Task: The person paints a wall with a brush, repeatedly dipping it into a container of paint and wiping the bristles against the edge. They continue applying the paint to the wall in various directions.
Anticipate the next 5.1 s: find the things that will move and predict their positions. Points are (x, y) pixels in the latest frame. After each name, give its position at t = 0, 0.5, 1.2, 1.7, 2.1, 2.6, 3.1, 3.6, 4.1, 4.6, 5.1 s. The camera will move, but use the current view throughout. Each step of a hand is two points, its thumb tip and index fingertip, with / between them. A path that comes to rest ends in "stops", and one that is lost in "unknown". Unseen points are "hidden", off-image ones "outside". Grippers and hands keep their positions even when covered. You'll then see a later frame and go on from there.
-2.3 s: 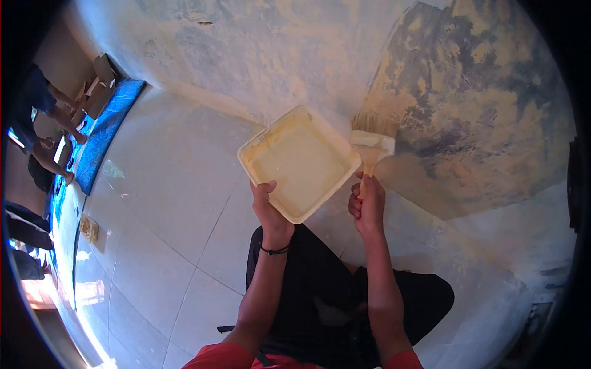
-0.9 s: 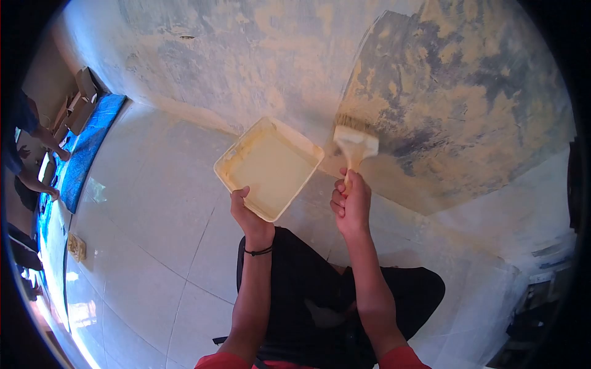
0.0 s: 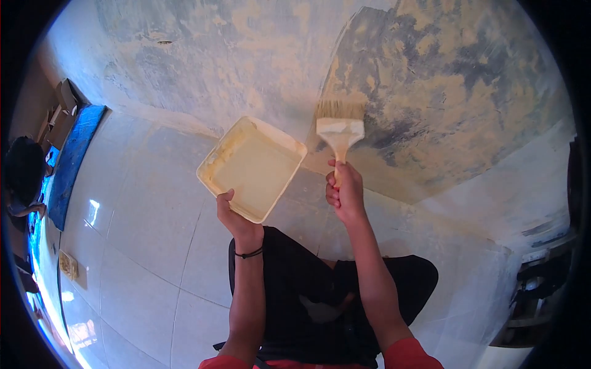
square cream plastic paint container: (251, 170) (251, 169) (250, 169) (282, 173) (314, 183) (324, 189) (320, 187) (316, 184) (306, 187) (314, 182) (314, 183)
wide paintbrush: (340, 137) (317, 161) (334, 179) (390, 190) (445, 195) (503, 162) (477, 2) outside (352, 82) (434, 1) outside
right hand: (339, 164)/(330, 165) (315, 183)/(310, 185) (338, 198)/(340, 201) (397, 210)/(400, 212) (450, 217)/(452, 219) (506, 190)/(498, 194) (477, 37)/(457, 33) (408, 16)/(391, 14) (346, 110)/(331, 109) (422, 38)/(401, 35) outside

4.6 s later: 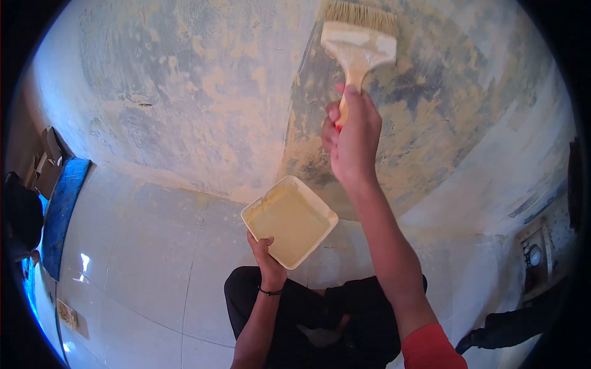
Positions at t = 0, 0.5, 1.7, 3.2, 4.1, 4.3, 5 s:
square cream plastic paint container: (289, 221) (289, 222) (285, 223) (296, 224) (326, 235) (324, 234) (329, 236)
wide paintbrush: (358, 53) (352, 21) (318, 146) (332, 217) (336, 245) (335, 244) (330, 239)
left hand: (270, 240)/(261, 221) (270, 239)/(260, 221) (271, 239)/(261, 221) (281, 240)/(272, 222) (306, 250)/(296, 230) (304, 249)/(295, 229) (309, 250)/(297, 227)
right hand: (350, 90)/(335, 91) (344, 51)/(330, 51) (315, 176)/(303, 179) (356, 237)/(347, 245) (357, 262)/(347, 266) (356, 261)/(347, 265) (351, 258)/(342, 261)

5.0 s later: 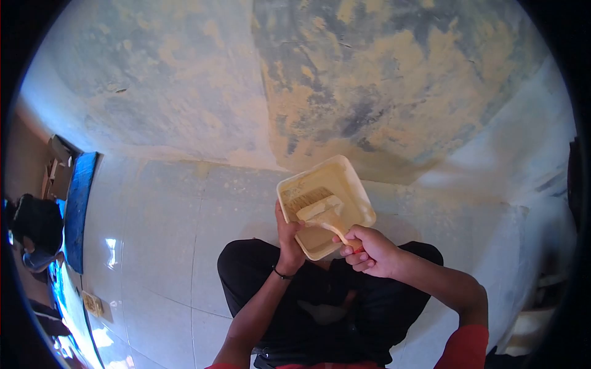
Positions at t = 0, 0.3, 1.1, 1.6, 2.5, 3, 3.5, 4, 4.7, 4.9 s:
square cream plastic paint container: (326, 207) (321, 205) (293, 191) (295, 192) (306, 198) (308, 198) (311, 199) (319, 203) (324, 207) (324, 208)
wide paintbrush: (324, 213) (312, 207) (314, 191) (314, 196) (337, 183) (333, 187) (321, 199) (319, 198) (326, 192) (332, 191)
left hand: (300, 226)/(289, 197) (294, 222)/(285, 195) (269, 214)/(268, 196) (271, 213)/(266, 195) (283, 215)/(277, 195) (285, 215)/(280, 195) (287, 215)/(280, 195) (292, 217)/(286, 194) (299, 219)/(292, 195) (299, 221)/(291, 198)
right hand: (348, 238)/(338, 241) (339, 230)/(328, 235) (342, 222)/(327, 221) (339, 234)/(327, 230) (358, 224)/(357, 208) (357, 227)/(354, 213) (349, 232)/(348, 220) (351, 230)/(348, 217) (356, 225)/(352, 211) (360, 224)/(357, 212)

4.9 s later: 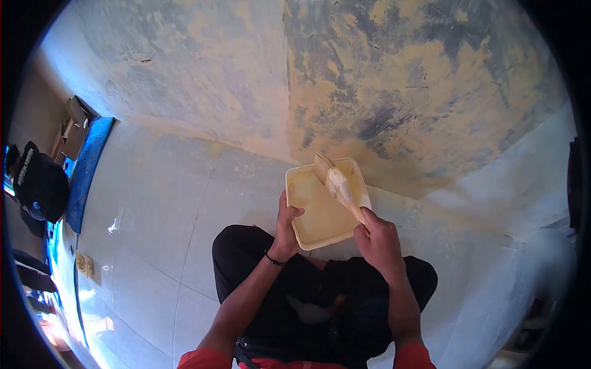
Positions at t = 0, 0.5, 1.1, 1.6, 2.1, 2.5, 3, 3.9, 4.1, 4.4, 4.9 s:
square cream plastic paint container: (329, 204) (325, 199) (321, 196) (326, 197) (329, 202) (329, 202) (331, 207) (339, 216) (339, 217) (341, 214) (338, 212)
wide paintbrush: (339, 187) (357, 178) (356, 187) (325, 199) (323, 202) (322, 204) (325, 209) (330, 227) (331, 231) (359, 209) (416, 187)
left hand: (301, 212)/(298, 188) (297, 207)/(296, 185) (294, 206)/(296, 188) (294, 201)/(295, 186) (297, 199)/(300, 186) (296, 198)/(302, 188) (294, 198)/(303, 188) (297, 197)/(319, 195) (300, 198)/(320, 195) (300, 196)/(319, 192) (307, 205)/(314, 194)
right hand: (362, 226)/(360, 213) (376, 220)/(375, 208) (378, 228)/(376, 214) (350, 232)/(339, 223) (349, 234)/(337, 229) (349, 235)/(336, 227) (357, 239)/(343, 231) unknown

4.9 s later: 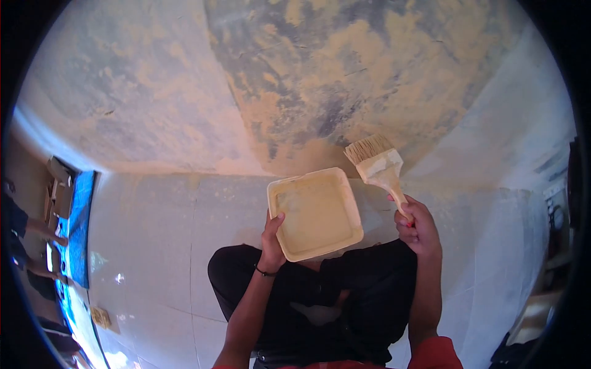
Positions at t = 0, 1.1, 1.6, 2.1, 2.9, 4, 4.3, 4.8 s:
wide paintbrush: (382, 171) (435, 174) (503, 115) hidden (467, 138) (407, 198) (405, 196) (413, 187)
right hand: (405, 207)/(391, 199) (442, 191)/(437, 191) (521, 150)/(509, 145) unknown

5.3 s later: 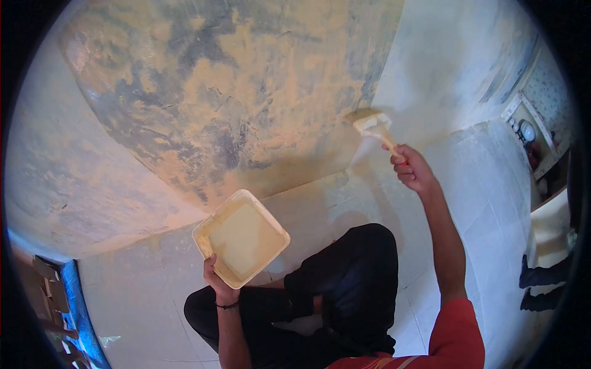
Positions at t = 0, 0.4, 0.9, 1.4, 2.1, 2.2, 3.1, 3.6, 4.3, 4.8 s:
wide paintbrush: (374, 127) (419, 0) outside (398, 88) (363, 165) (362, 169) (376, 142) (431, 18) (428, 47) (386, 137)
right hand: (397, 148)/(386, 148) (453, 41)/(432, 34) (449, 24)/(431, 14) (413, 121)/(400, 115) (374, 184)/(366, 182) (374, 188)/(366, 186) (394, 161)/(386, 161) (456, 58)/(439, 49) (440, 82)/(427, 74) (395, 162)/(386, 157)

